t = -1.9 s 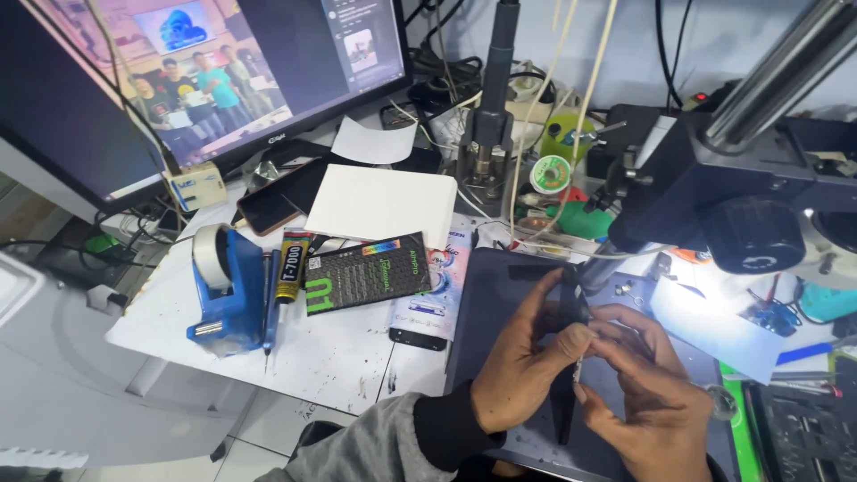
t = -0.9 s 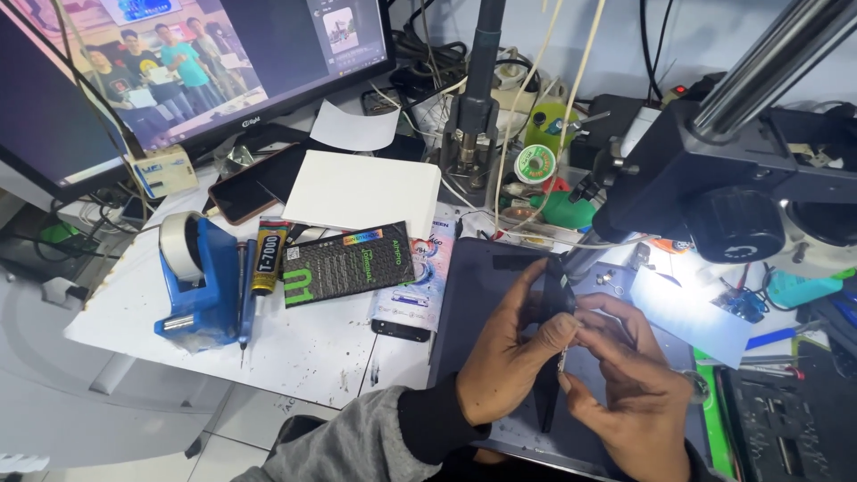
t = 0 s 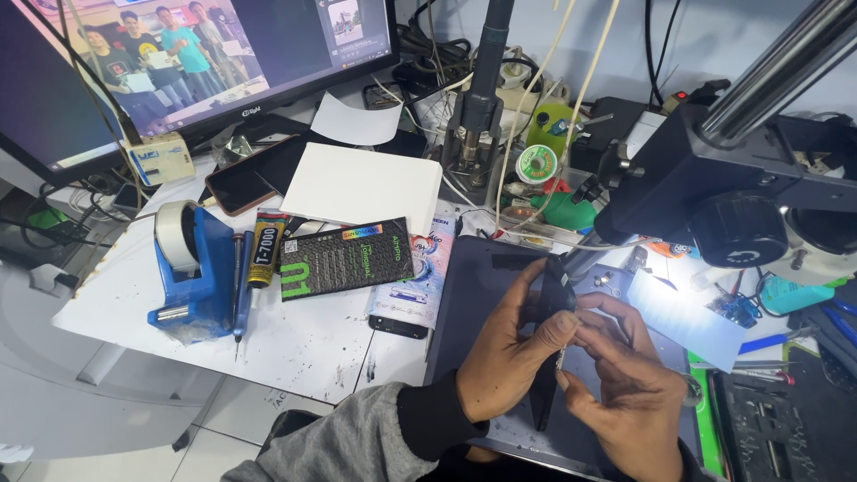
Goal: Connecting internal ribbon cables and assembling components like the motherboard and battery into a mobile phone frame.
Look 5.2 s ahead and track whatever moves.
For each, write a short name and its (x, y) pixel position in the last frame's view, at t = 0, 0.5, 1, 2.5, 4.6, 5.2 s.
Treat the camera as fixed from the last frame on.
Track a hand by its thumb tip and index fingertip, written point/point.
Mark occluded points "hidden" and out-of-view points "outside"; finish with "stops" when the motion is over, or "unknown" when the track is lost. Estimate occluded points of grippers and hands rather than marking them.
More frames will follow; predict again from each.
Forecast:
black smartphone with open back: (550, 344) (551, 345) (549, 340) (577, 304) (536, 256) (102, 218)
left hand: (567, 317)/(550, 258) (568, 316)/(551, 257) (563, 304)/(542, 256) (567, 346)/(558, 240) (512, 309)/(516, 196) (132, 288)/(12, 200)
right hand: (561, 373)/(568, 320) (560, 373)/(569, 320) (542, 371)/(565, 309) (579, 323)/(597, 290) unknown

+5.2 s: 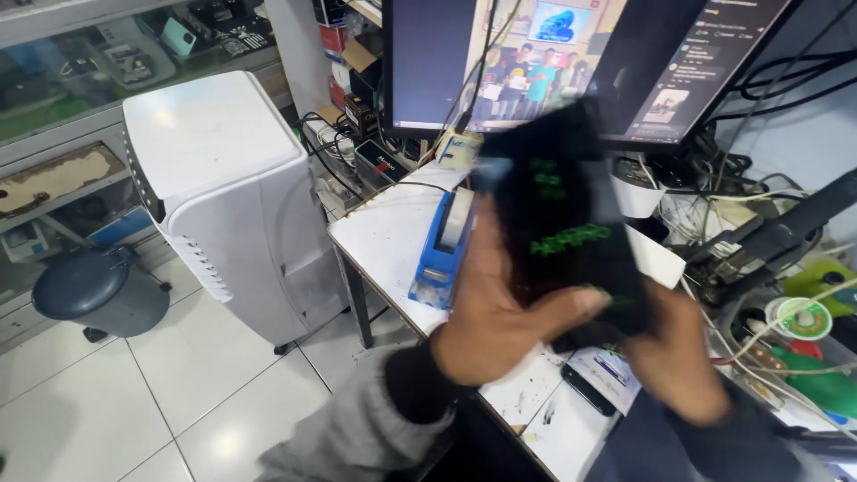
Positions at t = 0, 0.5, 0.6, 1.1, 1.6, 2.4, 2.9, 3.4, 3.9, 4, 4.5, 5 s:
black smartphone with open back: (565, 225) (381, 221) (407, 213) (565, 119) outside (675, 257) (749, 354) (712, 373) (717, 376) (714, 367) (710, 359) (701, 374)
white USB charging cable: (489, 54) (507, 40) (506, 39) (740, 35) (679, 279) (648, 403) (693, 444) outside outside outside outside outside
left hand: (562, 285)/(496, 178) (414, 252)/(359, 180) (433, 241)/(388, 173) (580, 171)/(567, 66) (849, 108)/(816, 3) (687, 276)/(666, 242) (769, 390)/(744, 316) (724, 394)/(710, 353) (732, 397)/(706, 340) (732, 397)/(701, 328) (727, 393)/(698, 318) (712, 391)/(699, 346)
right hand: (587, 297)/(591, 281) (497, 72)/(497, 78) (493, 68)/(494, 70) outside (832, 226)/(691, 243) outside outside outside outside/(734, 459) outside/(737, 459) outside/(740, 452) outside

